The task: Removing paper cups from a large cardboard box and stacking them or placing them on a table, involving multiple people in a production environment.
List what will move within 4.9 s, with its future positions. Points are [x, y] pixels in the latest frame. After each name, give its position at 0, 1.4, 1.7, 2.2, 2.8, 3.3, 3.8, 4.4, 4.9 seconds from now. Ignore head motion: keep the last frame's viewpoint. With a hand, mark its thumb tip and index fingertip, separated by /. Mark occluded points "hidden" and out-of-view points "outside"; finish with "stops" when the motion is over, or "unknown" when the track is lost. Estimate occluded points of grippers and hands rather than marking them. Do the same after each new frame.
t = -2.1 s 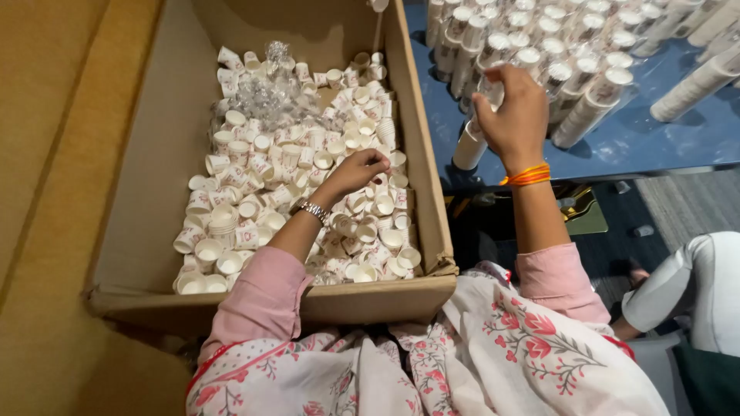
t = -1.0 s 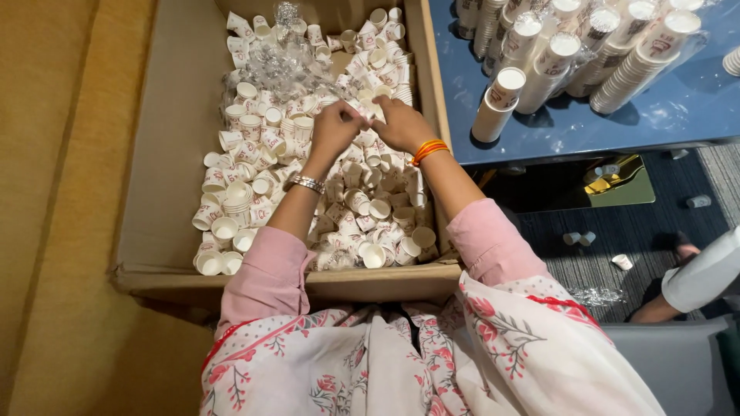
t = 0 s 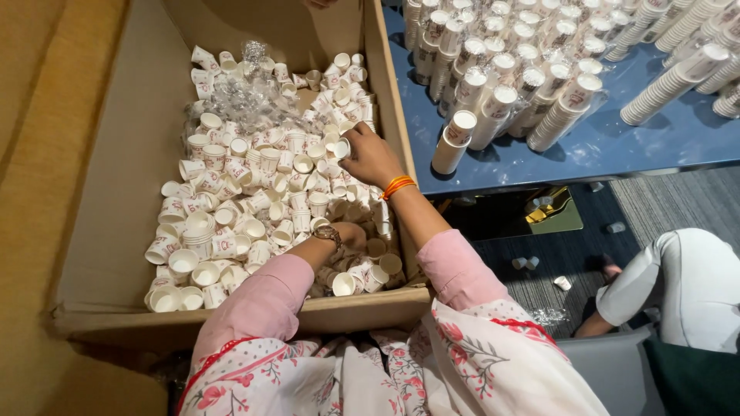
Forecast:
tall stack of paper cups: [453, 143] [443, 141] [447, 149] [447, 149] [447, 149] [441, 148] [426, 118] stops
small bunch of nested paper cups: [340, 148] [335, 157] [347, 140] [357, 145] [462, 112] [448, 129] [432, 101] stops
left hand: [369, 244]/[359, 241] [351, 166]/[336, 146] [357, 145]/[342, 126] [365, 145]/[350, 128] [343, 190]/[326, 159] [333, 223]/[328, 198] [337, 221]/[329, 204] [337, 137]/[329, 116] [293, 103]/[294, 98]
right hand: [343, 162]/[346, 136] [442, 120]/[465, 99] [370, 153]/[382, 127] [356, 172]/[379, 149] [449, 124]/[473, 100] [435, 137]/[464, 111] [342, 178]/[345, 178] [344, 192]/[343, 188] [323, 166]/[323, 162]

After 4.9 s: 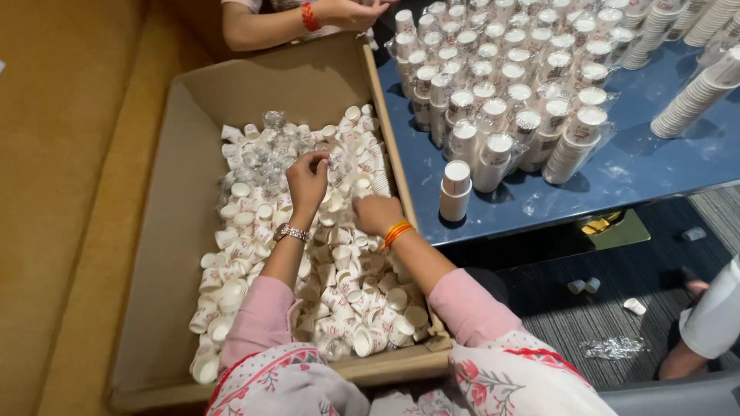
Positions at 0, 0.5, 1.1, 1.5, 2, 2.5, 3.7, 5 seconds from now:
tall stack of paper cups: [454, 192] [454, 192] [454, 192] [454, 192] [454, 192] [454, 192] [445, 165] [350, 218]
clear plastic sleeve: [338, 185] [345, 240] [321, 224] [320, 198] [297, 190] [394, 105] [459, 130] [353, 202]
left hand: [324, 159]/[324, 154] [330, 195]/[335, 198] [326, 191]/[331, 189] [324, 186]/[322, 174] [329, 193]/[327, 182] [399, 146]/[401, 135] [397, 162]/[393, 158] [314, 182]/[318, 184]
right hand: [359, 214]/[359, 210] [332, 194]/[331, 190] [342, 171]/[346, 180] [345, 178]/[348, 188] [349, 173]/[352, 179] [447, 132]/[445, 135] [426, 179]/[428, 174] [336, 167]/[339, 156]

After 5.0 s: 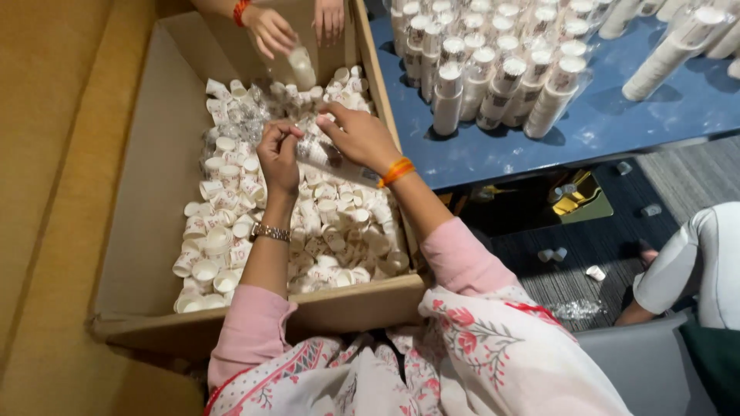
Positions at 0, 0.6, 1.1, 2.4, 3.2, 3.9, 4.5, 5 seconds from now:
tall stack of paper cups: [335, 159] [326, 189] [330, 183] [317, 190] [329, 154] [323, 184] [329, 192] [325, 190]
clear plastic sleeve: [335, 159] [327, 188] [331, 183] [318, 190] [329, 155] [323, 188] [330, 195] [325, 193]
left hand: [296, 136]/[301, 138] [309, 156]/[308, 151] [312, 152]/[300, 143] [310, 166]/[309, 161] [342, 164]/[319, 128] [319, 151]/[307, 140] [332, 168]/[323, 151] [309, 155]/[321, 155]
right hand: [320, 120]/[323, 111] [314, 154]/[308, 161] [323, 149]/[325, 150] [309, 165]/[314, 164] [331, 138]/[340, 140] [316, 150]/[317, 141] [340, 158]/[326, 147] [338, 192]/[303, 160]

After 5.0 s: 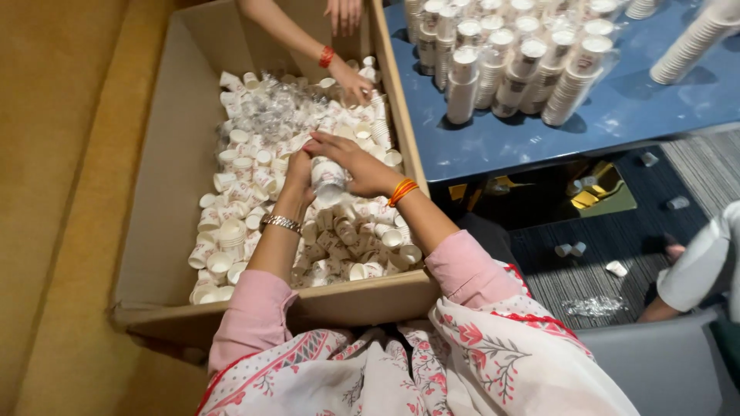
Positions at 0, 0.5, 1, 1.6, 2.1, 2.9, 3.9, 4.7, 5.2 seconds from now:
tall stack of paper cups: [328, 179] [563, 95] [547, 77] [529, 67] [519, 44] [499, 64] stops
clear plastic sleeve: [328, 183] [564, 91] [548, 73] [530, 63] [519, 40] [500, 60] stops
plastic-wrapped stack of paper cups: [462, 86] [462, 86] [462, 86] [462, 86] [462, 86] [462, 86] [446, 89] [434, 85] [434, 85]
left hand: [313, 144]/[324, 144] [359, 152]/[360, 156] [361, 173]/[357, 166] [365, 176]/[363, 170] [365, 178]/[363, 173] [361, 170]/[360, 163] [360, 172]/[358, 166] [361, 187]/[356, 182] [382, 259]/[368, 240]
right hand: [341, 181]/[305, 148] [518, 114]/[551, 104] [510, 101]/[561, 83] [491, 107]/[572, 68] [482, 88]/[567, 43] [481, 110]/[565, 69] [420, 116]/[488, 91] [324, 98]/[337, 72] [317, 191]/[310, 172]

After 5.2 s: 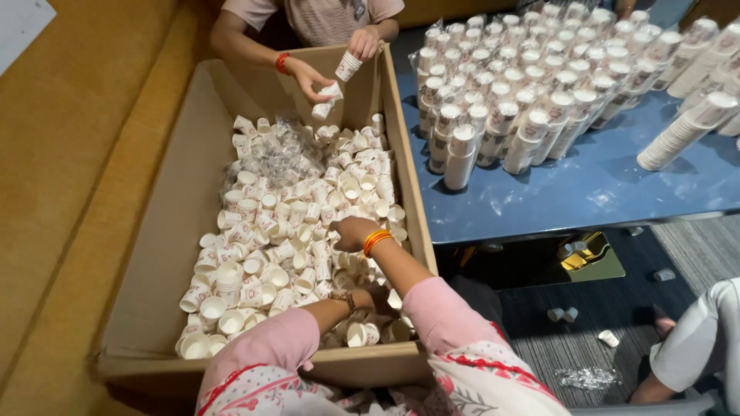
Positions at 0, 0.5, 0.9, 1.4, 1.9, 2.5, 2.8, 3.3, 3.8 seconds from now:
short stack of nested paper cups: hidden hidden [338, 205] [338, 198] [361, 227] [349, 232] [347, 233] [357, 224] [367, 182]
left hand: [398, 318]/[384, 296] [402, 300]/[400, 281] [346, 212]/[344, 202] [333, 181]/[327, 185] [336, 290]/[325, 281] [348, 297]/[339, 285] [353, 295]/[338, 270] [361, 291]/[350, 275] [356, 232]/[350, 215]
right hand: [338, 245]/[332, 225] [346, 247]/[341, 230] [334, 199]/[337, 195] [333, 209]/[333, 176] [362, 239]/[369, 225] [352, 244]/[353, 227] [353, 245]/[355, 231] [361, 236]/[363, 224] [357, 194]/[369, 173]

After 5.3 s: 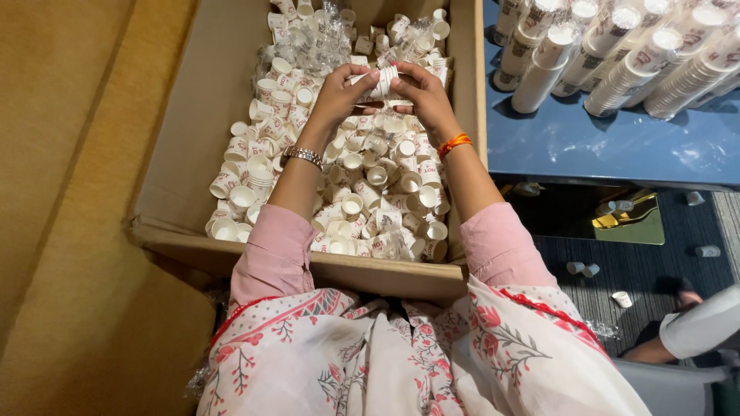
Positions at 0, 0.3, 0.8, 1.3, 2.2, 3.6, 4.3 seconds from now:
short stack of nested paper cups: [376, 83] [371, 87] [378, 88] [392, 112] [375, 111] [380, 104] [371, 101]
left hand: [375, 74]/[373, 76] [363, 62]/[374, 89] [360, 61]/[368, 71] [323, 134]/[327, 118] [367, 102]/[361, 96] [335, 106]/[324, 89] [373, 135]/[339, 65]
right hand: [396, 78]/[393, 65] [383, 94]/[380, 65] [378, 96]/[379, 70] [391, 127]/[388, 99] [383, 129]/[380, 79] [374, 125]/[382, 75] [359, 126]/[375, 73]

